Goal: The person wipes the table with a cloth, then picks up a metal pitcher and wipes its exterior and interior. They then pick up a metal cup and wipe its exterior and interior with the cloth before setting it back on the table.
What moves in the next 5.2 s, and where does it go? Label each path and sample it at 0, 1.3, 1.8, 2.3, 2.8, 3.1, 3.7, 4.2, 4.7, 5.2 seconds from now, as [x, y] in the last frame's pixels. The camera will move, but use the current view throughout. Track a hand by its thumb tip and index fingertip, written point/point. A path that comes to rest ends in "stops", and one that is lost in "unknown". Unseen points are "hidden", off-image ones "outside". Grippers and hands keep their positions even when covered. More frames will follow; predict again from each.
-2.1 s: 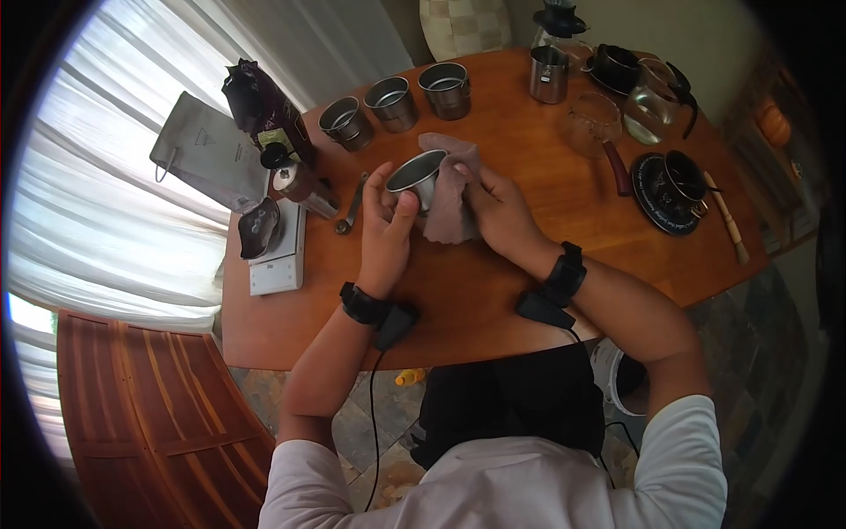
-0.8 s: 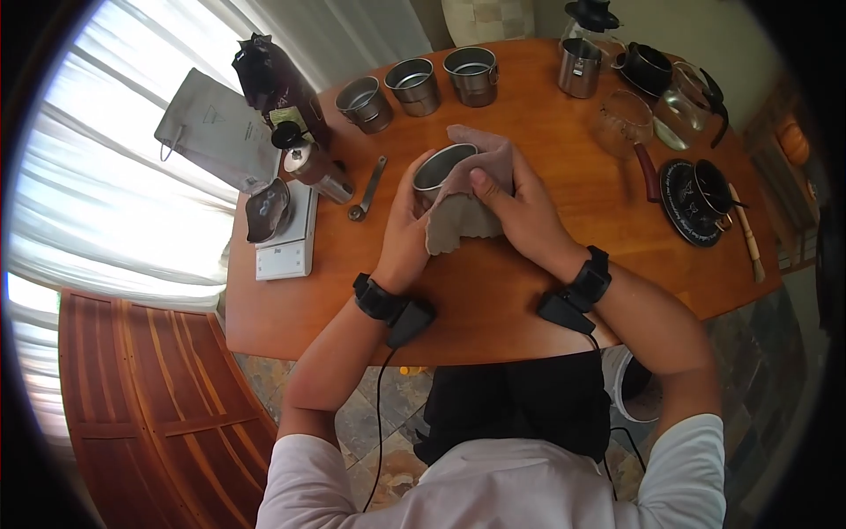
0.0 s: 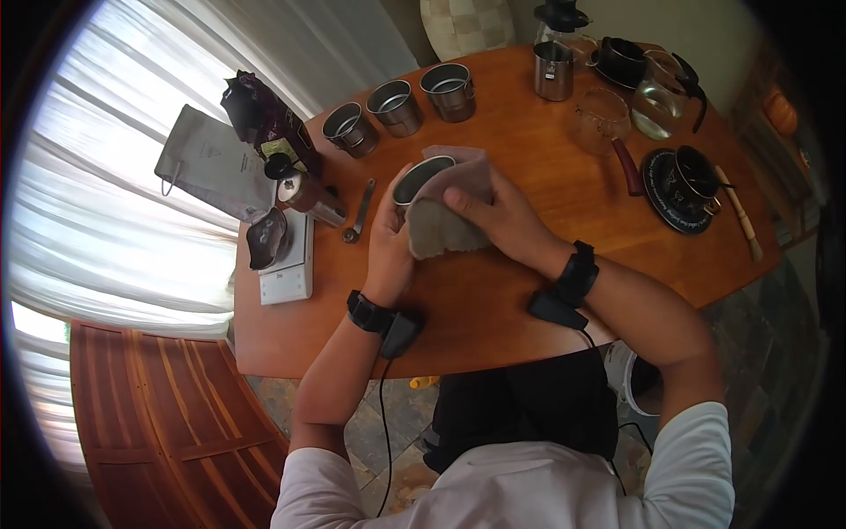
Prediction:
gray-mauve cloth: [447, 212] [444, 199] [441, 207] [447, 194] [445, 196] [467, 180] [448, 191] [449, 186] [463, 156] [428, 233]
stainless steel cup: [423, 184] [411, 192] [424, 187] [417, 179] [423, 194] [425, 202] [409, 188] [415, 174] [355, 187] [388, 201]
left hand: [422, 203]/[419, 175] [415, 207]/[427, 183] [421, 209]/[422, 176] [427, 206]/[427, 179] [432, 212]/[427, 184] [435, 211]/[432, 188] [432, 211]/[430, 187] [442, 217]/[429, 178] [331, 192]/[371, 169] [435, 221]/[404, 164]
right hand: [457, 181]/[444, 158] [442, 201]/[430, 173] [437, 212]/[437, 162] [450, 189]/[447, 158] [449, 190]/[435, 174] [455, 178]/[448, 155] [450, 187]/[444, 169] [445, 196]/[438, 157] [462, 160]/[462, 132] [445, 201]/[440, 189]

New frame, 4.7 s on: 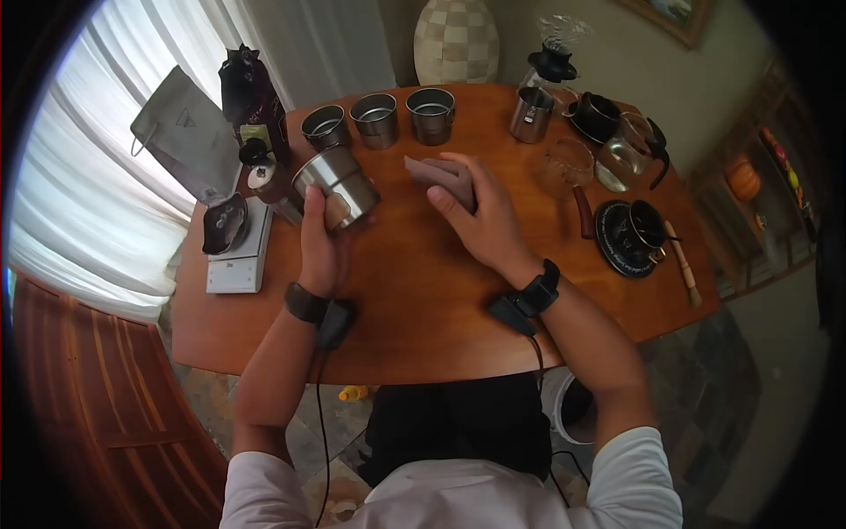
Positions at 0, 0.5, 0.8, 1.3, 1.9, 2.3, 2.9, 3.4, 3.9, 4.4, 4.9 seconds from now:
gray-mauve cloth: [442, 179] [394, 245] [394, 245] [394, 245] [394, 245] [394, 245] [425, 211] [393, 262] [389, 216] [434, 239] [420, 226]
stainless steel cup: [337, 188] [384, 204] [467, 129] [466, 110] [459, 111] stops
stainless steel cup: [431, 116] [431, 116] [431, 116] [431, 116] [430, 116] [384, 199] [356, 191] [445, 234] [388, 202] [416, 217] [391, 201]
left hand: [307, 188]/[347, 174] [404, 234]/[381, 175] [385, 212]/[359, 174] [382, 214]/[361, 178] [380, 214]/[359, 179] [393, 228]/[355, 170] [332, 180]/[347, 176] [413, 243]/[438, 225] [392, 220]/[353, 177] [409, 238]/[393, 185] [403, 226]/[360, 170]
right hand: [440, 182]/[443, 156] [415, 218]/[412, 205] [486, 141]/[487, 142] [475, 112]/[479, 115] [427, 128]/[434, 119] [406, 205]/[401, 197] [446, 182]/[455, 180] [468, 148]/[460, 161] [399, 217]/[404, 177] [452, 199]/[410, 202] [432, 205]/[406, 202]

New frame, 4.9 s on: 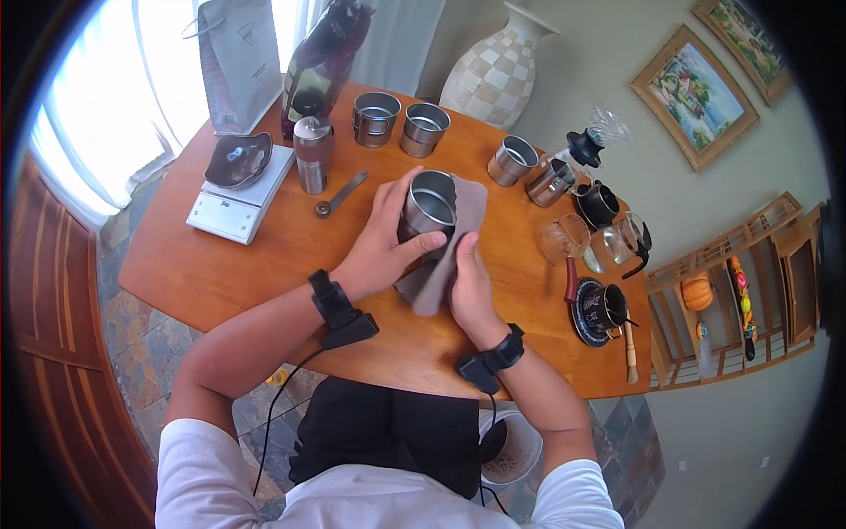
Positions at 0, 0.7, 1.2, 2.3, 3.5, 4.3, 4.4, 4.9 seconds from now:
gray-mauve cloth: [452, 245] [459, 252] [463, 257] [440, 273] [434, 253] [522, 207] [488, 194] [463, 220]
stainless steel cup: [428, 212] [438, 226] [431, 231] [443, 226] [428, 216] [421, 210] [408, 204] [418, 223]
left hand: [444, 240]/[421, 173] [434, 228]/[427, 195] [438, 223]/[439, 205] [446, 240]/[438, 206] [429, 219]/[428, 200] [409, 191]/[424, 184] [403, 190]/[418, 181] [432, 244]/[426, 200]
right hand: [475, 232]/[438, 217] [492, 223]/[452, 214] [470, 228]/[444, 228] [491, 224]/[444, 214] [459, 243]/[455, 223] [507, 215]/[493, 194] [490, 229]/[451, 214] [470, 233]/[456, 207]

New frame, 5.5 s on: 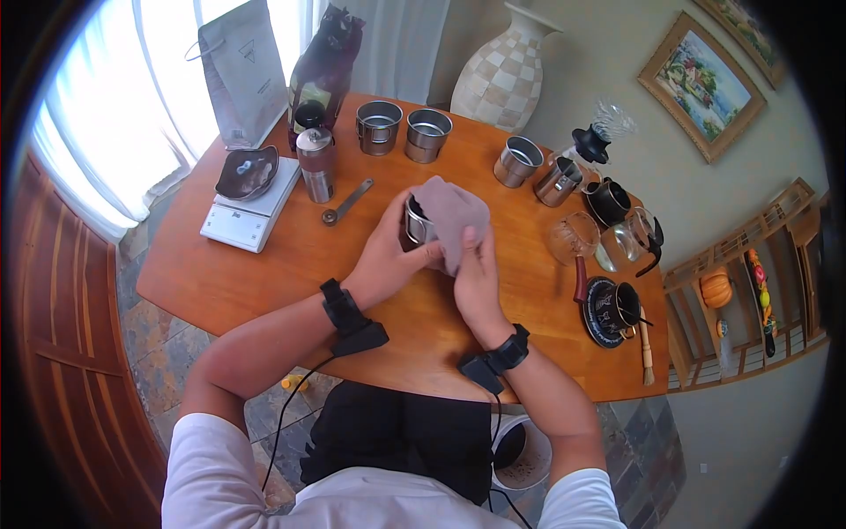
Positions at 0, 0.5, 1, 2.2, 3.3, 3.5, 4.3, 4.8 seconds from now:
gray-mauve cloth: [453, 216] [486, 228] [462, 225] [446, 262] [461, 260] [460, 260] [456, 233] [467, 210]
stainless steel cup: [422, 225] [448, 242] [426, 235] [422, 223] [429, 224] [428, 223] [416, 210] [413, 210]
left hand: [441, 239]/[423, 194] [429, 219]/[455, 225] [437, 233]/[437, 210] [431, 236]/[421, 196] [427, 211]/[420, 194] [429, 216]/[422, 203] [398, 180]/[415, 204] [390, 176]/[417, 203]
right hand: [472, 225]/[459, 210] [493, 231]/[460, 214] [460, 238]/[454, 214] [422, 276]/[416, 248] [433, 262]/[434, 250] [437, 258]/[434, 243] [459, 242]/[464, 213] [481, 247]/[485, 214]

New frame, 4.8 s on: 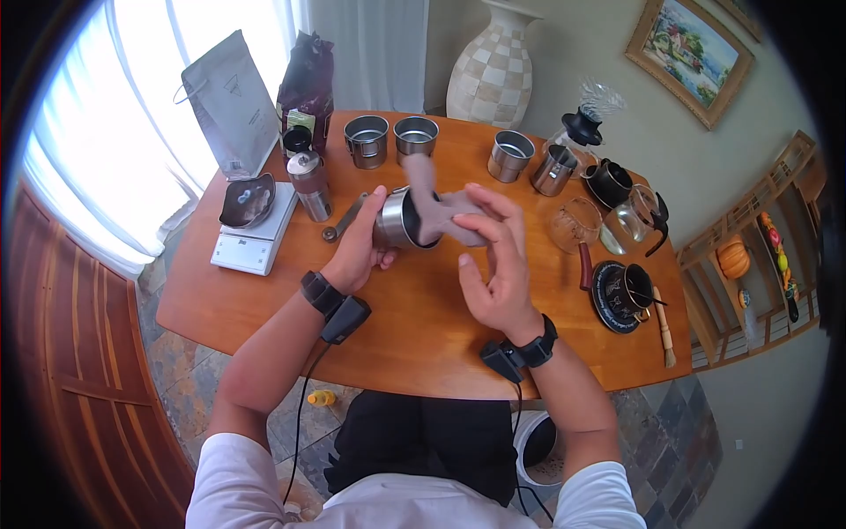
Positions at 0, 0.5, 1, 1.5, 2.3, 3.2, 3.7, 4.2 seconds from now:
gray-mauve cloth: [447, 212] hidden hidden hidden [506, 198] [468, 227] [453, 211] [317, 216]
stainless steel cup: [404, 218] [430, 247] [433, 243] [430, 242] [420, 214] [459, 269] [392, 209] [428, 211]
left hand: [377, 188]/[408, 210] [423, 225]/[427, 228] [423, 230]/[426, 216] [417, 224]/[425, 220] [416, 219]/[400, 197] [459, 298]/[459, 234] [407, 212]/[399, 200] [400, 206]/[421, 209]
right hand: [468, 246]/[463, 213] [445, 269]/[434, 259] [443, 260]/[429, 253] [450, 250]/[438, 240] [503, 216]/[496, 195] [472, 216]/[452, 231] [462, 232]/[466, 227] [456, 232]/[451, 227]

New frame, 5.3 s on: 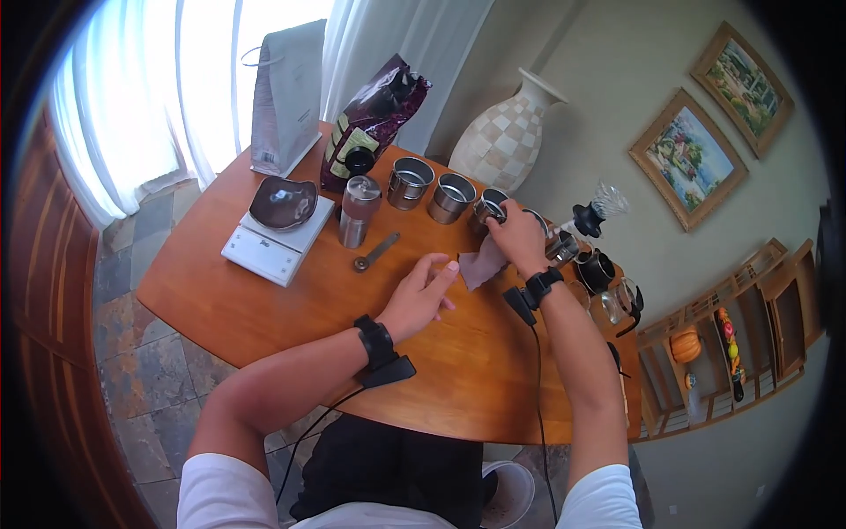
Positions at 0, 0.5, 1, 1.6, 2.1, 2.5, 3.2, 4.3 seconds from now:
gray-mauve cloth: [481, 264] [481, 264] [481, 264] [522, 299] [500, 320] [519, 342] [549, 294] [532, 298]
stainless steel cup: [451, 198] [457, 212] [458, 286] [450, 291] [461, 305] [465, 294] [436, 265] [439, 270]
left hand: [453, 266]/[448, 262] [431, 246]/[434, 244] [437, 245]/[462, 275] [447, 255]/[466, 285] [468, 285]/[458, 283] [472, 292]/[461, 265] [433, 236]/[435, 255] [436, 246]/[438, 266]
right hand: [493, 219]/[503, 209] [461, 226]/[466, 219] [471, 322]/[473, 301] [472, 341]/[493, 288] [445, 358]/[453, 326] [495, 313]/[472, 306] [560, 286]/[549, 285] [533, 290]/[512, 284]

